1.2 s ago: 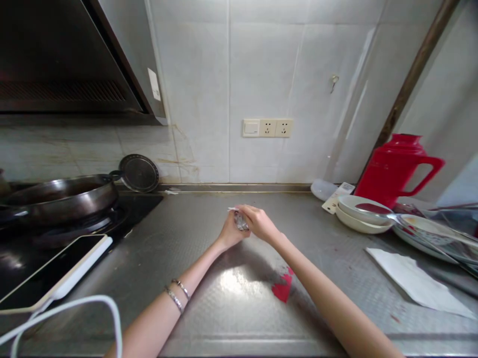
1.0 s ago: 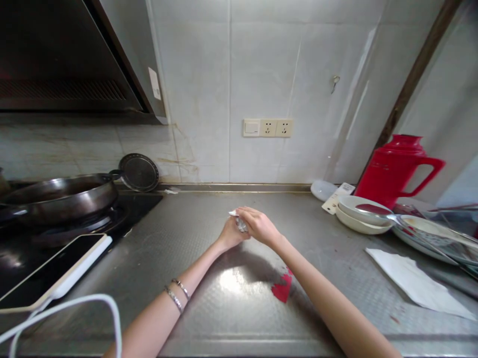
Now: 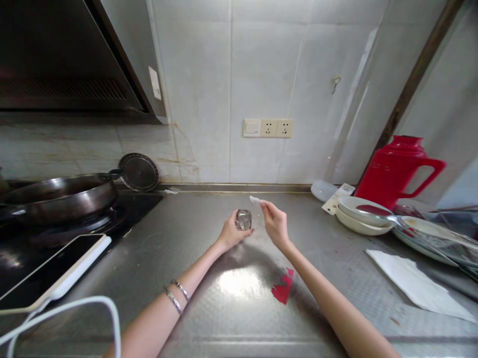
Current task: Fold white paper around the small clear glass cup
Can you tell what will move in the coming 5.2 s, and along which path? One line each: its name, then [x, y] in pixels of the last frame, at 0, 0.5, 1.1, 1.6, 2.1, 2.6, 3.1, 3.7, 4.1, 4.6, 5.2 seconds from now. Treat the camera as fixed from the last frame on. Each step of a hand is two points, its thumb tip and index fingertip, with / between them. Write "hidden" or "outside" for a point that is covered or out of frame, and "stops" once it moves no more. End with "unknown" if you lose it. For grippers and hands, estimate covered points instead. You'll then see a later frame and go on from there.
small folded white paper: [255, 201] [237, 213] [248, 206] [238, 214] [237, 217] [241, 211] [237, 214] [245, 205] [246, 203] [247, 204] [250, 208]
right hand: [262, 206]/[256, 204] [248, 221]/[238, 215] [257, 213]/[249, 208] [248, 221]/[238, 214] [248, 223]/[238, 216] [251, 220]/[241, 212] [249, 221]/[239, 216] [250, 214]/[244, 206] [247, 217]/[245, 205] [251, 210]/[245, 207] [254, 209]/[250, 213]

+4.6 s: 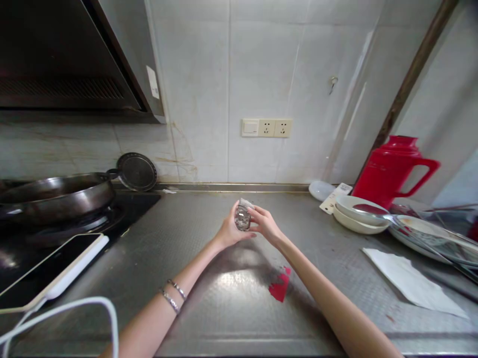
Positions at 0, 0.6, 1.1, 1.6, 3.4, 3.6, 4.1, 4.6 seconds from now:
small folded white paper: [245, 203] [248, 207] [236, 211] [229, 224] [238, 209] [235, 211] [240, 208] [236, 213]
left hand: [254, 235]/[240, 201] [253, 232]/[244, 207] [251, 232]/[249, 212] [245, 227]/[246, 216] unknown
right hand: [249, 209]/[242, 206] [252, 208]/[247, 212] [246, 218]/[236, 213] [240, 226]/[230, 223] [249, 217]/[240, 210] [247, 221]/[236, 215] [250, 214]/[242, 208] [245, 222]/[236, 213]

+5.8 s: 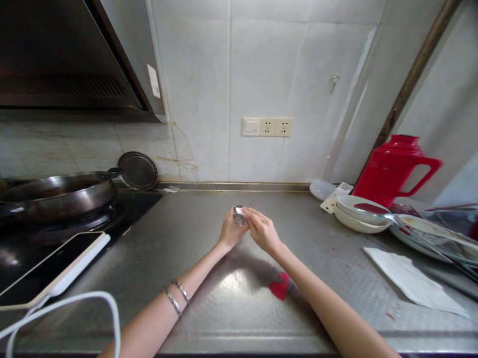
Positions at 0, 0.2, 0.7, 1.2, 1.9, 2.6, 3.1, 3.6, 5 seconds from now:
small folded white paper: [239, 210] [235, 216] [250, 204] [246, 203] [247, 204] [246, 206] [251, 200] [243, 206] [245, 208]
right hand: [248, 220]/[239, 212] [247, 225]/[235, 219] [255, 205]/[253, 212] [243, 218]/[243, 205] [251, 205]/[243, 209] [252, 211]/[245, 208] [257, 206]/[251, 205] [251, 214]/[243, 207] [252, 215]/[242, 211]

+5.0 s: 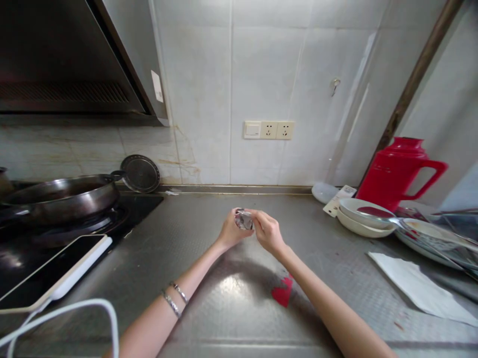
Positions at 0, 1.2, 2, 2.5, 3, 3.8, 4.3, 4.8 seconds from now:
small folded white paper: [246, 212] [246, 211] [234, 221] [238, 214] [242, 212] [249, 205] [242, 208] [252, 205]
right hand: [254, 218]/[244, 214] [256, 218]/[245, 211] [245, 230]/[232, 224] [253, 223]/[238, 216] [253, 219]/[242, 214] [257, 211]/[251, 212] [246, 230]/[242, 209] [247, 222]/[249, 206]

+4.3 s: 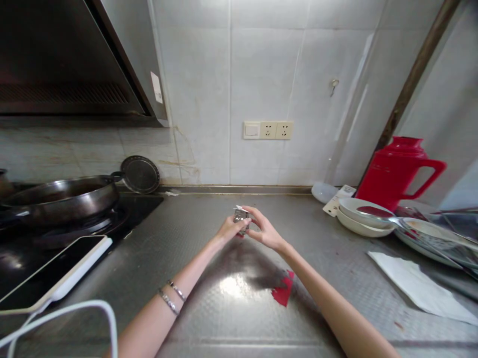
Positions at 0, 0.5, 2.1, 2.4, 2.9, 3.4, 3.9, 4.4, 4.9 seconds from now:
small folded white paper: [241, 208] [251, 205] [242, 214] [247, 210] [236, 218] [240, 214] [245, 208] [248, 208] [235, 221]
left hand: [251, 219]/[249, 221] [256, 236]/[247, 206] [252, 235]/[241, 212] [251, 237]/[243, 212] [253, 235]/[240, 211] [253, 231]/[240, 212] [256, 227]/[243, 213] [255, 225]/[242, 215] [249, 225]/[239, 214]
right hand: [246, 230]/[242, 209] [247, 222]/[248, 206] [253, 220]/[244, 214] [253, 215]/[246, 211] [250, 227]/[237, 222] [253, 219]/[243, 214] [254, 217]/[247, 209] [256, 216]/[247, 209] [246, 229]/[234, 223]

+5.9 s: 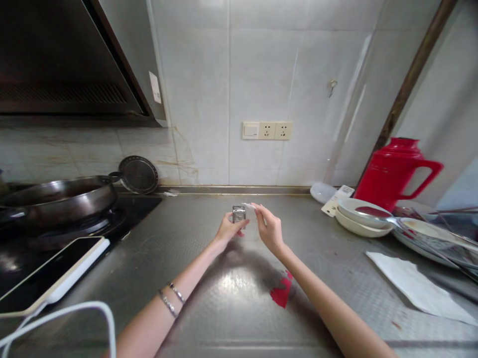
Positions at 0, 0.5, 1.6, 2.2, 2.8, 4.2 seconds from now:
small clear glass cup: [239, 215] [240, 217] [243, 221] [241, 222] [243, 227] [242, 229]
small folded white paper: [249, 206] [244, 206] [248, 211] [241, 213] [239, 216] [241, 212]
left hand: [250, 220]/[239, 215] [249, 216]/[246, 218] [254, 236]/[244, 214] [253, 232]/[242, 218] [256, 239]/[253, 221] [235, 212]/[250, 230]
right hand: [256, 214]/[248, 207] [242, 233]/[243, 205] [250, 214]/[244, 213] [248, 221]/[240, 216] [246, 223]/[238, 218] [248, 219]/[241, 214]

